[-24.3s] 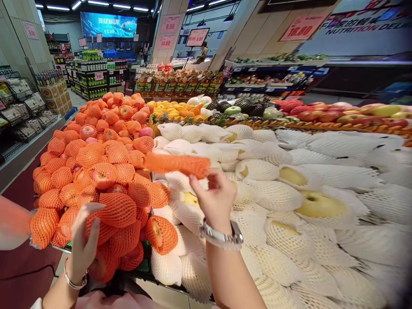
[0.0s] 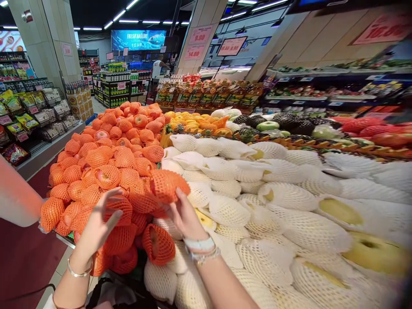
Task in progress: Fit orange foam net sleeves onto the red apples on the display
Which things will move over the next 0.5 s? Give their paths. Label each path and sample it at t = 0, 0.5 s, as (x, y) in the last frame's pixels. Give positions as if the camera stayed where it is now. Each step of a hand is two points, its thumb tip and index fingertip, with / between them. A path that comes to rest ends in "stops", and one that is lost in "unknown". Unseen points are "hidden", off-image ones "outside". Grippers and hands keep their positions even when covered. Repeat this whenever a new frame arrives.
orange foam net sleeve: (169, 185) (137, 147)
red apple: (167, 185) (137, 147)
left hand: (121, 210)/(121, 192) (76, 251)/(84, 251)
right hand: (171, 185)/(158, 181) (129, 151)/(142, 145)

